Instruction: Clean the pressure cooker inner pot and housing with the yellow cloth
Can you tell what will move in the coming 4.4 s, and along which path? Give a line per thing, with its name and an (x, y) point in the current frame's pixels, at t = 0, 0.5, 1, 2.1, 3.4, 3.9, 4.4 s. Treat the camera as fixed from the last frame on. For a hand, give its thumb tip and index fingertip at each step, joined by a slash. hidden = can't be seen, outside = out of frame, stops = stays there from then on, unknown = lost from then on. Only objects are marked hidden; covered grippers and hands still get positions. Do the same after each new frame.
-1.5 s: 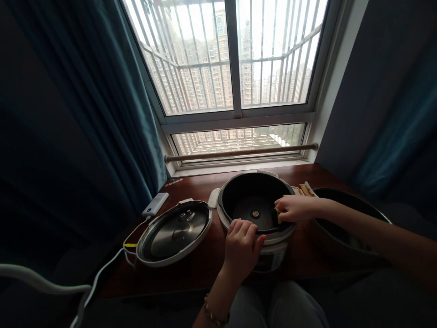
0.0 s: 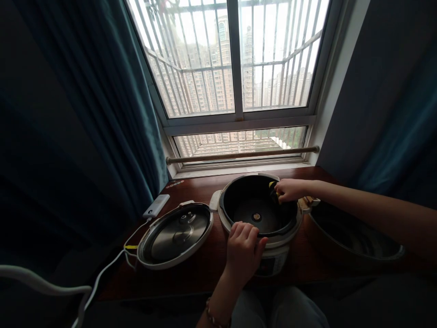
yellow and gray cloth: (274, 191) (275, 208) (268, 222) stops
right hand: (280, 201)/(283, 202) (276, 209)/(283, 213) (276, 231)/(273, 230) stops

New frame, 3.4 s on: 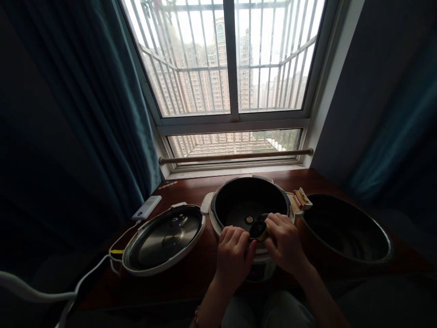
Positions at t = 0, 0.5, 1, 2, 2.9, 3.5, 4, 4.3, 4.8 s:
yellow and gray cloth: (260, 228) (260, 229) (260, 228) hidden (260, 225) (239, 219) (244, 230) (251, 230) (222, 213)
left hand: (252, 241)/(252, 242) (252, 241)/(252, 242) (252, 242)/(251, 242) (251, 241)/(251, 242) (253, 243)/(251, 242) (228, 245)/(234, 223) (249, 236)/(249, 228) (258, 242)/(259, 225) (227, 229)/(235, 220)

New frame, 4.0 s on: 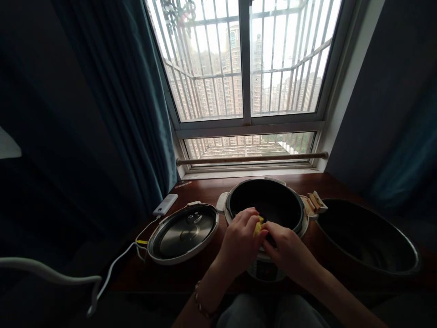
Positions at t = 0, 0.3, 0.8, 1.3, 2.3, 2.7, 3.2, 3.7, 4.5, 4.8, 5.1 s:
yellow and gray cloth: (259, 226) (266, 227) (239, 210) (245, 188) (241, 203) (242, 215) (247, 219) (253, 224) (254, 224) (253, 222) (252, 221)
left hand: (265, 231)/(265, 225) (273, 238)/(273, 224) (243, 225)/(251, 217) (245, 195)/(251, 194) (241, 199)/(244, 198) (245, 217)/(250, 212) (254, 224)/(258, 223) (268, 235)/(269, 230) (266, 239)/(269, 233) (254, 236)/(260, 232) (254, 236)/(259, 231)
right hand: (265, 237)/(260, 238) (276, 238)/(268, 224) (278, 238)/(276, 240) stops

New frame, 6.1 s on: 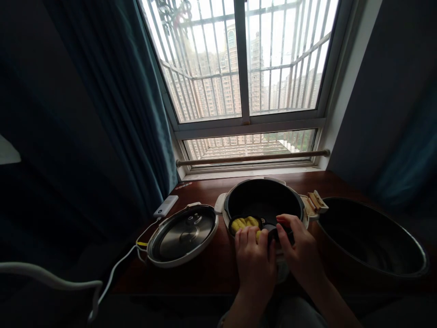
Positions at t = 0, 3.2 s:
yellow and gray cloth: (253, 228) (275, 197)
left hand: (271, 242)/(270, 232) (253, 241)/(259, 236)
right hand: (279, 227)/(276, 220) (266, 211)/(268, 211)

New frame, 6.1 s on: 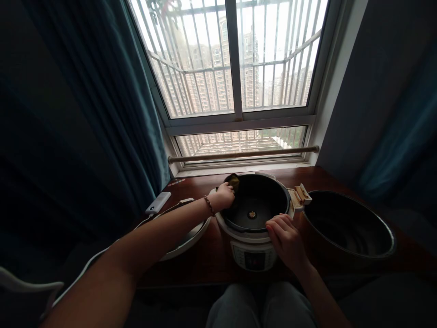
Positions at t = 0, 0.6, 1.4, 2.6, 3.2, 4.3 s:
yellow and gray cloth: (232, 182) (244, 221) (236, 228) (301, 232) (295, 239) (295, 239)
left hand: (238, 206)/(236, 202) (249, 222)/(237, 223) (259, 257)/(246, 218) (231, 293)/(237, 275) (250, 304)/(256, 291) unknown
right hand: (270, 228)/(266, 230) (271, 228)/(266, 231) (258, 238)/(255, 218) (301, 248)/(304, 245) (296, 264)/(293, 246) (386, 218)/(383, 215)

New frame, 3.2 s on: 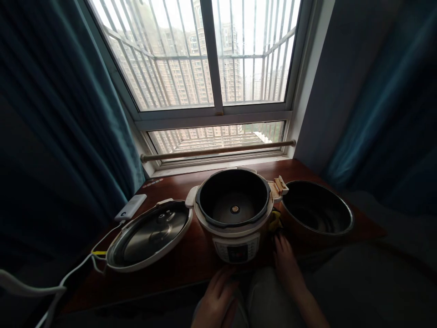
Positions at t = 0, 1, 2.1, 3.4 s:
pressure cooker inner pot: (315, 212) (314, 212) (351, 169) (227, 187)
right hand: (276, 251)/(274, 235) (347, 201)/(345, 199) unknown

